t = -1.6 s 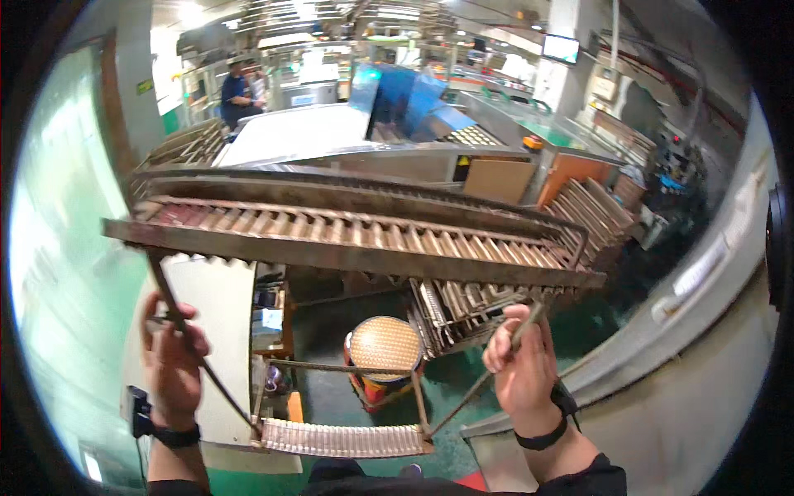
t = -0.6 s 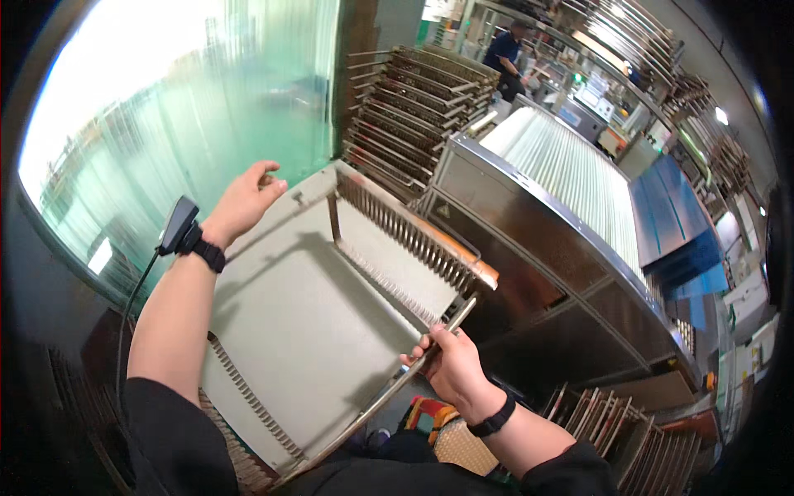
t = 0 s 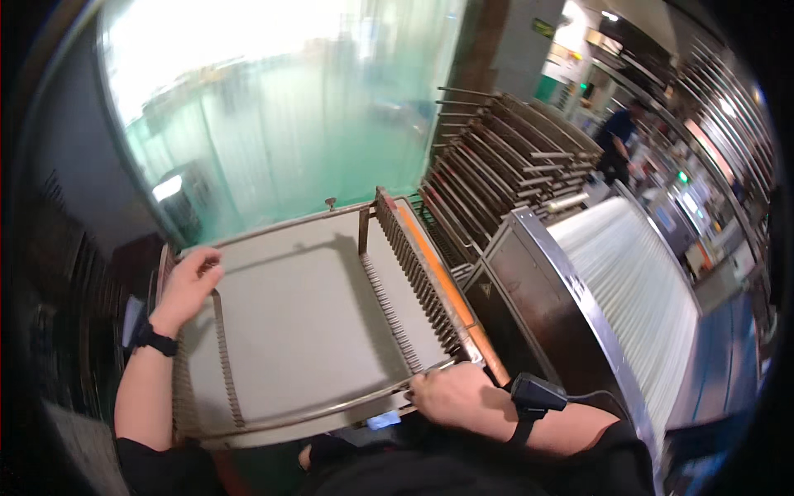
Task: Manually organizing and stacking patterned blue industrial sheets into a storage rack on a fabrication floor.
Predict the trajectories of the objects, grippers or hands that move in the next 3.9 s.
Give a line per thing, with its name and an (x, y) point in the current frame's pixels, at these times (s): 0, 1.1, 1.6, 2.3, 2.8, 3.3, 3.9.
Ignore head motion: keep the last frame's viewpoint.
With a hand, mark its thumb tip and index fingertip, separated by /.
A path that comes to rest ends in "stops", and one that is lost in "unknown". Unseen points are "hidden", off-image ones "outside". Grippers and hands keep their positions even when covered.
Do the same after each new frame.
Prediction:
left hand: (221, 272)/(219, 259) (358, 475)/(361, 461) (305, 434)/(294, 427) (316, 448)/(308, 451) (314, 445)/(305, 451) (331, 452)/(315, 452) (336, 450)/(328, 450)
right hand: (412, 398)/(428, 390) (604, 278)/(605, 264) (605, 272)/(608, 262) (605, 267)/(611, 263) stops

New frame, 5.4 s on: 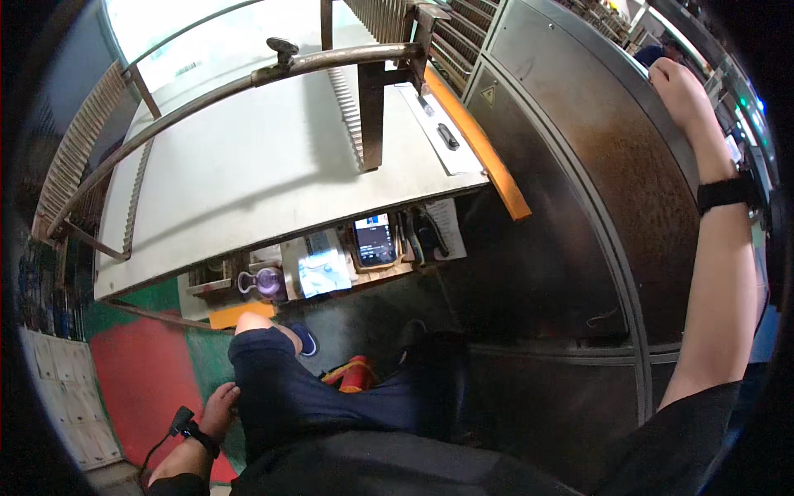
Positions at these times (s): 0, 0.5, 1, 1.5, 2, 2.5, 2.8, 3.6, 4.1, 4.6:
left hand: (235, 390)/(239, 386) (246, 397)/(239, 406) (248, 399)/(238, 405) (268, 387)/(259, 390) (268, 385)/(258, 390) (265, 383)/(256, 388) (263, 385)/(255, 390) (91, 191)/(82, 173) (131, 187)/(118, 189) (161, 310)/(138, 310)
right hand: (653, 65)/(658, 69) (651, 64)/(656, 69) (641, 80)/(635, 67) (442, 338)/(454, 324) (440, 338)/(446, 342) (432, 342)/(442, 334) (429, 352)/(441, 352) (289, 80)/(299, 42) (288, 69)/(309, 65) outside

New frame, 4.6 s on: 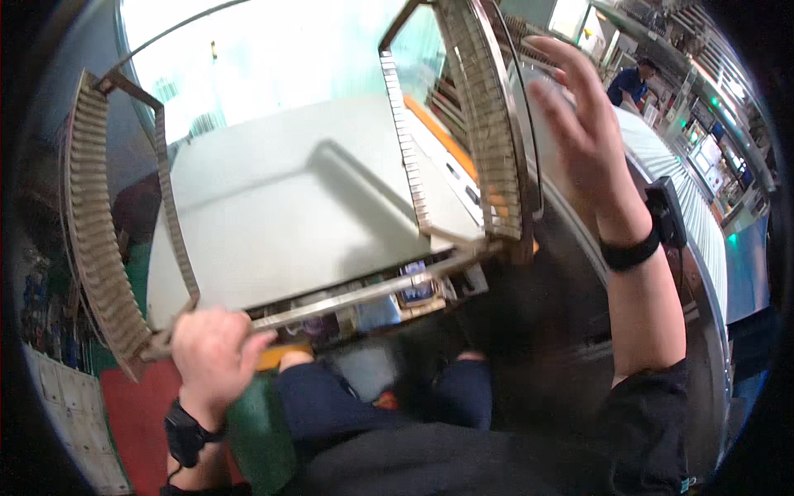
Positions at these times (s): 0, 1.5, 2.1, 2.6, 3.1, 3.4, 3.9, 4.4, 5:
slotted metal rack: (292, 186) (279, 169) (277, 171) (281, 172) (277, 186) (276, 187) (277, 188) (279, 188) (282, 182)
left hand: (266, 336)/(240, 336) (281, 347)/(260, 342) (331, 381)/(329, 376) (367, 190)/(360, 169) (367, 169)/(375, 169) (367, 168)/(373, 169) (367, 170)/(375, 167) (368, 169)/(376, 167) (332, 241)/(345, 237)
right hand: (537, 98)/(538, 60) (516, 60)/(481, 71) (480, 134)/(468, 129) (481, 133)/(469, 127) (483, 134)/(471, 128) (485, 132)/(473, 125) (485, 132)/(473, 124) (484, 130)/(471, 125) (469, 114)/(454, 110)

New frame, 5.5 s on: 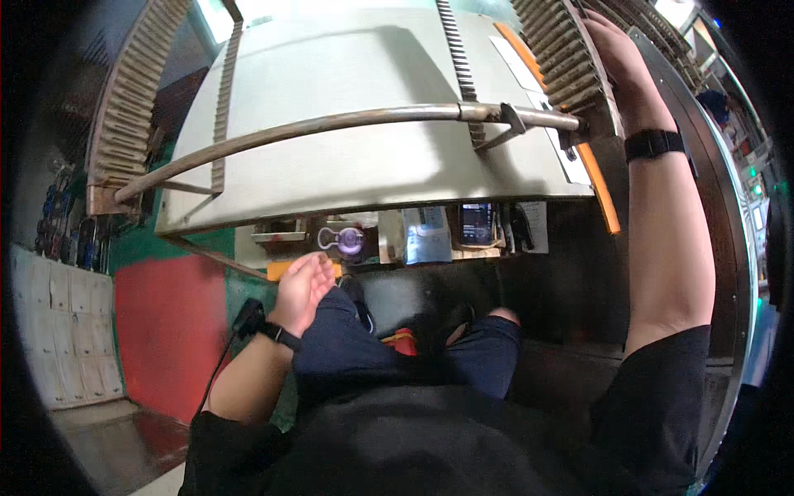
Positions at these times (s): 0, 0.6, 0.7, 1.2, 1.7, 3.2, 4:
slotted metal rack: (341, 81) (394, 74) (386, 73) (364, 53) (394, 76) (375, 143) (411, 326)
left hand: (317, 256)/(326, 254) (335, 196)/(336, 195) (334, 201)/(333, 200) (327, 256)/(331, 242) (121, 81)/(154, 82) (84, 272)/(86, 232) (108, 368)/(134, 342)
right hand: (572, 20)/(553, 14) (550, 21)/(539, 27) (550, 21)/(540, 27) (542, 27)/(535, 29) (621, 117)/(605, 108) (631, 124)/(609, 96) (683, 291)/(677, 245)

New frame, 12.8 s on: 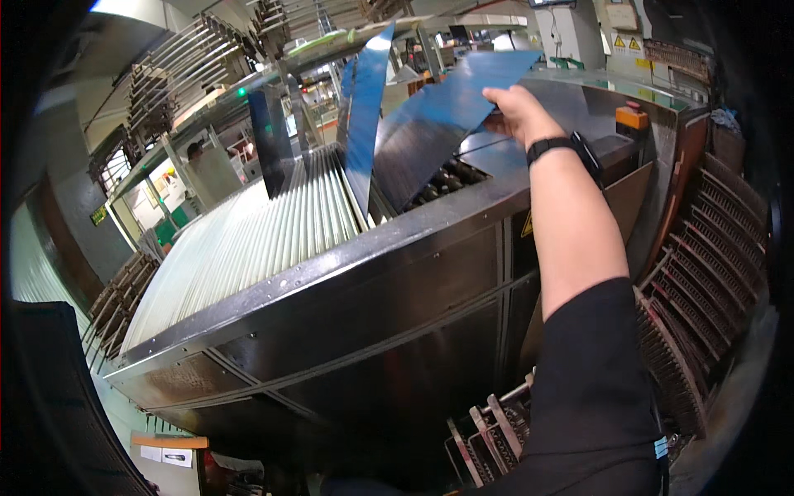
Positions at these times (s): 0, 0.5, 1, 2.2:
stack of patterned blue sheets: hidden (70, 423) (111, 479) hidden
single blue sheet: (444, 124) (422, 127) hidden (87, 379)

